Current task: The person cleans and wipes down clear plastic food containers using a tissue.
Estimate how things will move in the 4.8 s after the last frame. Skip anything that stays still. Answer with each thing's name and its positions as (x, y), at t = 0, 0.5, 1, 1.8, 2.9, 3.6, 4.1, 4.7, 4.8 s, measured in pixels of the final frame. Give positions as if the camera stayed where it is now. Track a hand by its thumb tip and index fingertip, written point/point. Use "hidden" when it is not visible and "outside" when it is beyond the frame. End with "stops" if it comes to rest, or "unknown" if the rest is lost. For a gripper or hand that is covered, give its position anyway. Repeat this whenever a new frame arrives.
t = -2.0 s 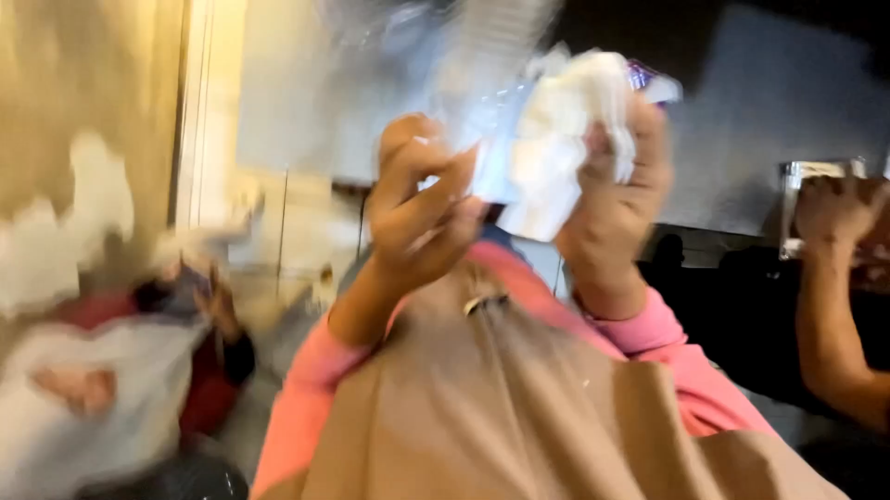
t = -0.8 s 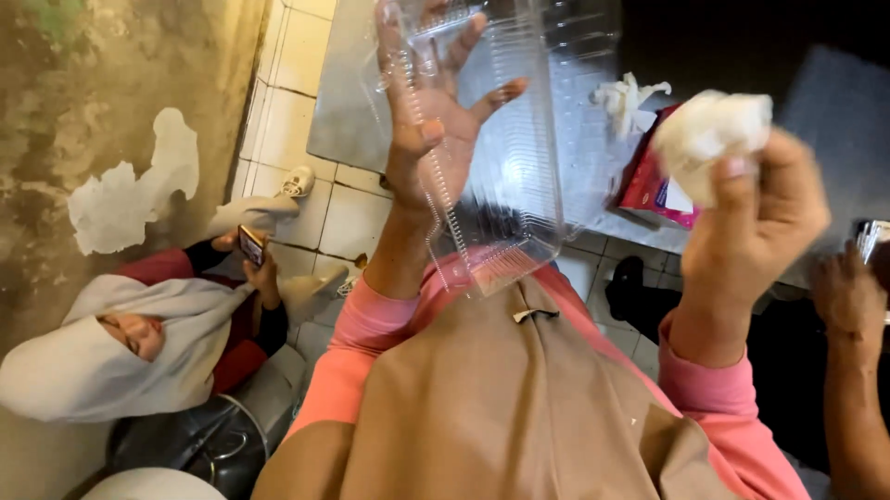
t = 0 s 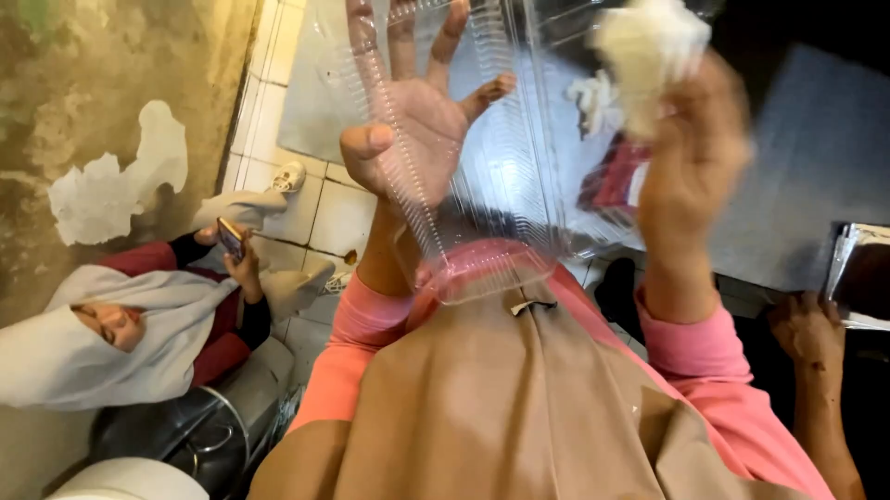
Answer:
clear plastic clamshell container: (501, 139) (500, 131) (508, 136) (537, 132) (548, 143) (643, 114) (647, 101) (655, 121) (656, 116)
white tissue wad: (647, 56) (567, 191) (597, 134) (593, 138) (591, 184) (659, 191) (870, 306) (734, 246) (752, 232)
left hand: (388, 142)/outside (388, 145)/outside (435, 148)/outside (545, 167)/(425, 3) (566, 198)/(431, 59) (628, 187)/(597, 52) (638, 180)/(647, 107) (643, 202)/(661, 120) (646, 199)/(653, 116)
right hand: (658, 111)/(660, 71) (537, 200)/(564, 193) (556, 222)/(589, 151) (562, 193)/(569, 169) (583, 181)/(607, 121) (637, 204)/(657, 167) (867, 294)/(870, 274) (760, 252)/(742, 233) (757, 240)/(776, 241)

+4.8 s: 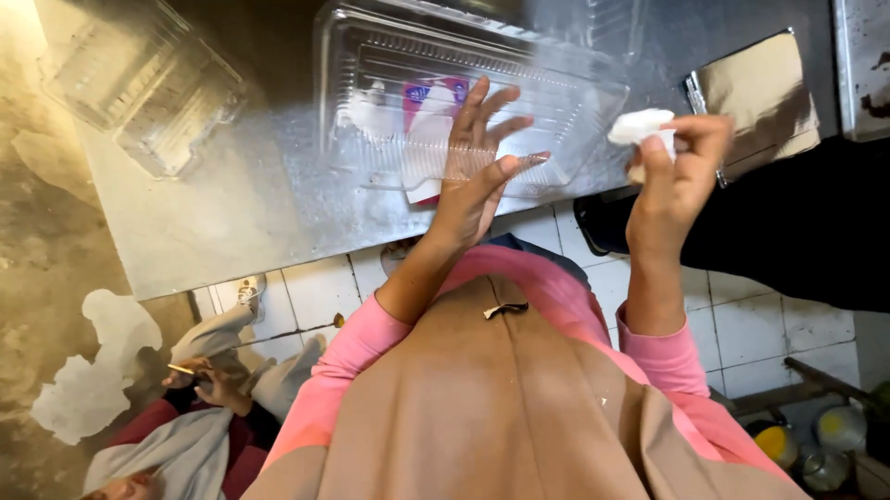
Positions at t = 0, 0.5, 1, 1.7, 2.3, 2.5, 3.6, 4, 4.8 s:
clear plastic clamshell container: (476, 86) (489, 88) (535, 71) (528, 19) (496, 54) (514, 39) (406, 125) (361, 134) (361, 134)
clear plastic clamshell container: (143, 86) (143, 86) (143, 86) (143, 86) (143, 86) (143, 86) (143, 86) (143, 86) (271, 271)
white tissue wad: (644, 132) (543, 138) (614, 122) (630, 135) (549, 158) (542, 152) (556, 77) outside (482, 69)
left hand: (515, 167)/(480, 84) (520, 167)/(474, 83) (541, 169)/(512, 85) (531, 151)/(516, 116) (511, 162)/(494, 138) (506, 157)/(496, 126) (380, 229)/(377, 207) (325, 196)/(299, 170) (366, 170)/(365, 159)
right hand: (652, 139)/(675, 126) (554, 167)/(539, 143) (598, 149)/(586, 114) (645, 137)/(649, 117) (531, 157)/(534, 162) (529, 160)/(527, 157) (549, 60)/(541, 85) outside (465, 78)/(473, 78)

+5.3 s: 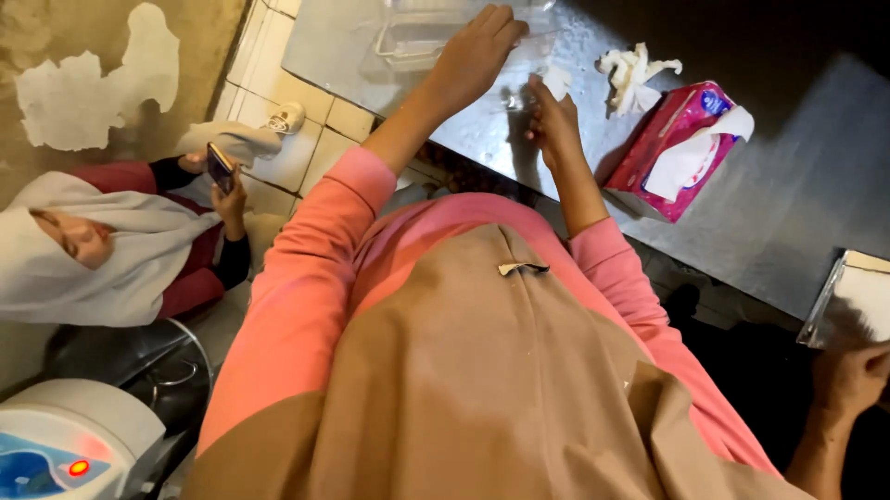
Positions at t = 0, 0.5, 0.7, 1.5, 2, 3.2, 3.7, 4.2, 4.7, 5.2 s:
clear plastic clamshell container: (459, 35) (343, 76) (230, 116) (395, 87) (497, 107) (433, 114) (422, 162) (406, 145) (407, 144) (414, 157)
white tissue wad: (553, 83) (521, 118) (522, 91) (631, 69) (654, 97) (434, 72) (435, 99) (426, 169) (424, 124) (423, 102)
twisted crumpled white tissue: (634, 76) (634, 76) (634, 76) (659, 68) (664, 88) hidden hidden hidden hidden hidden
right hand: (533, 78)/(537, 91) (523, 95)/(516, 107) (530, 61)/(512, 86) (612, 88)/(650, 59) (647, 91)/(673, 81) (437, 108)/(427, 87) (434, 110)/(434, 93) (426, 169)/(417, 155) (421, 138)/(416, 114) (429, 128)/(414, 114)

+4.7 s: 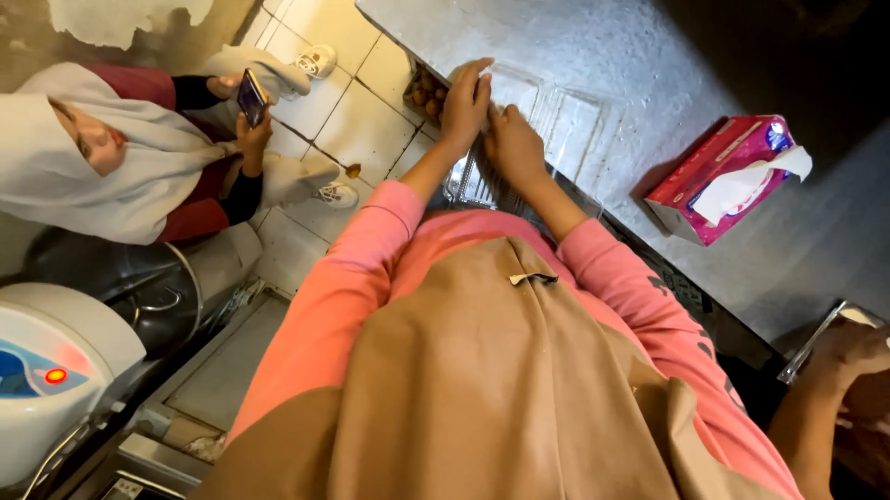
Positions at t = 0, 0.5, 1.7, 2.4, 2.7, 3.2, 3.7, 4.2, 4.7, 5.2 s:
clear plastic clamshell container: (526, 142) (525, 158) (532, 166) (534, 171) (539, 172) (535, 166) (542, 157) (548, 143) (551, 137) (541, 145)
white tissue wad: (494, 118) (503, 96) (538, 88) (568, 98) (567, 113) (537, 98) (505, 209) (518, 117) (517, 134) (507, 141)
left hand: (486, 76)/(490, 61) (489, 73)/(489, 62) (515, 81)/(515, 67) (518, 89)/(517, 75) (516, 91)/(515, 76) (503, 86)/(503, 74) (498, 81)/(498, 70) (494, 72)/(490, 63) (497, 73)/(495, 64) (491, 77)/(488, 85)
right hand: (488, 132)/(488, 106) (501, 124)/(490, 106) (534, 81)/(542, 80) (554, 68)/(555, 84) (550, 89)/(550, 96) (538, 126)/(546, 97) (516, 215)/(511, 201) (500, 164)/(505, 114) (521, 154)/(519, 131) (512, 170)/(500, 146)

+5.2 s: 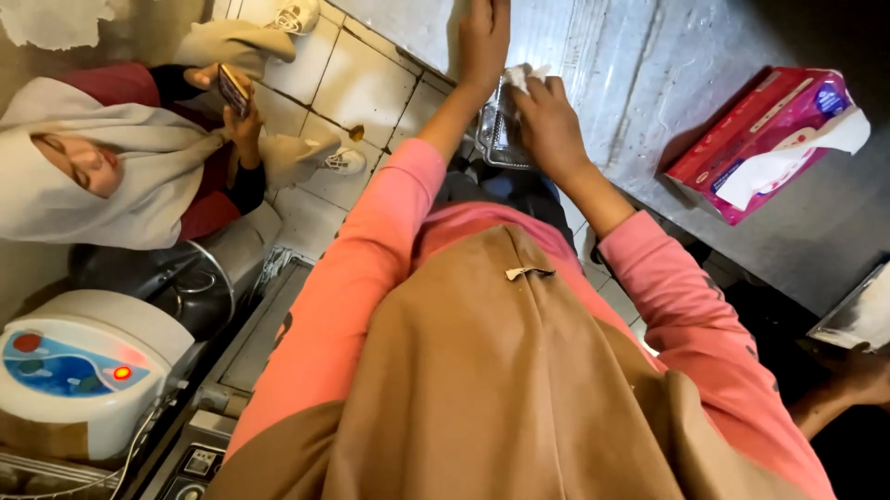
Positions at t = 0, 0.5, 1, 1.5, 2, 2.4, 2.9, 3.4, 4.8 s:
clear plastic clamshell container: (563, 76) (606, 66) (583, 70) (582, 62) (579, 65) (576, 67) (582, 64) stops
white tissue wad: (523, 78) (539, 17) (563, 12) (507, 92) (506, 86) (509, 86) (526, 86) (535, 87) (529, 51)
left hand: outside/(498, 5) (530, 41)/outside (525, 40)/outside outside outside outside/(503, 1) outside/(503, 7) outside/(505, 4) outside
right hand: (529, 113)/(515, 85) (548, 13)/outside outside (509, 112)/(500, 85) (508, 88)/(502, 70) (511, 87)/(508, 67) (515, 74)/(517, 64) (529, 64)/(529, 62) (533, 87)/(521, 61)

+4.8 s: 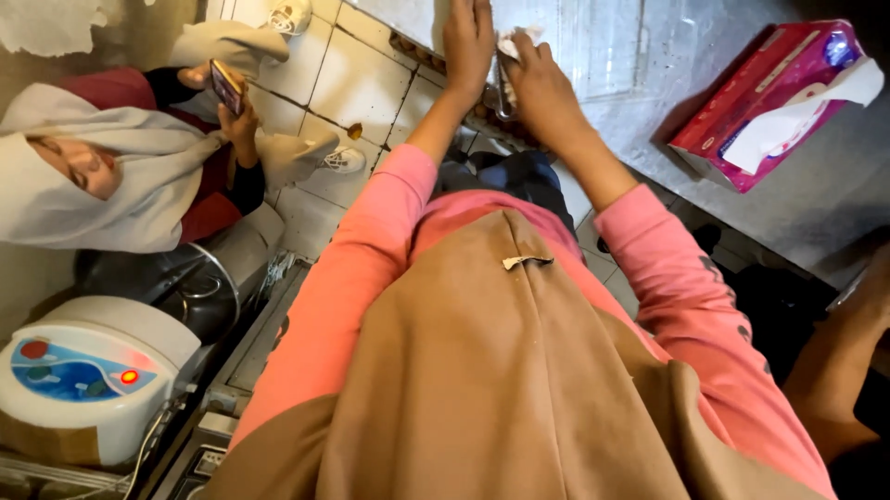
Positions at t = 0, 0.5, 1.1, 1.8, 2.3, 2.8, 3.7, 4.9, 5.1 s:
clear plastic clamshell container: (573, 58) (575, 62) (563, 55) (568, 56) (548, 81) (559, 72) (611, 35) (740, 61) (652, 109)
white tissue wad: (515, 53) (517, 91) (498, 87) (604, 103) outside (477, 118) (590, 69) outside (653, 78)
left hand: outside outside/(477, 4) outside (519, 21)/outside (520, 39)/outside (515, 59)/outside (535, 18)/outside (657, 174)/(710, 176) (618, 199)/(663, 212)
right hand: (520, 88)/(507, 63) (525, 125)/(510, 105) (506, 117)/(481, 75) (645, 64)/(622, 87) (582, 16)/outside (484, 131)/(493, 122) (595, 69)/(599, 47) (712, 73)/(709, 2) (677, 121)/(660, 58)

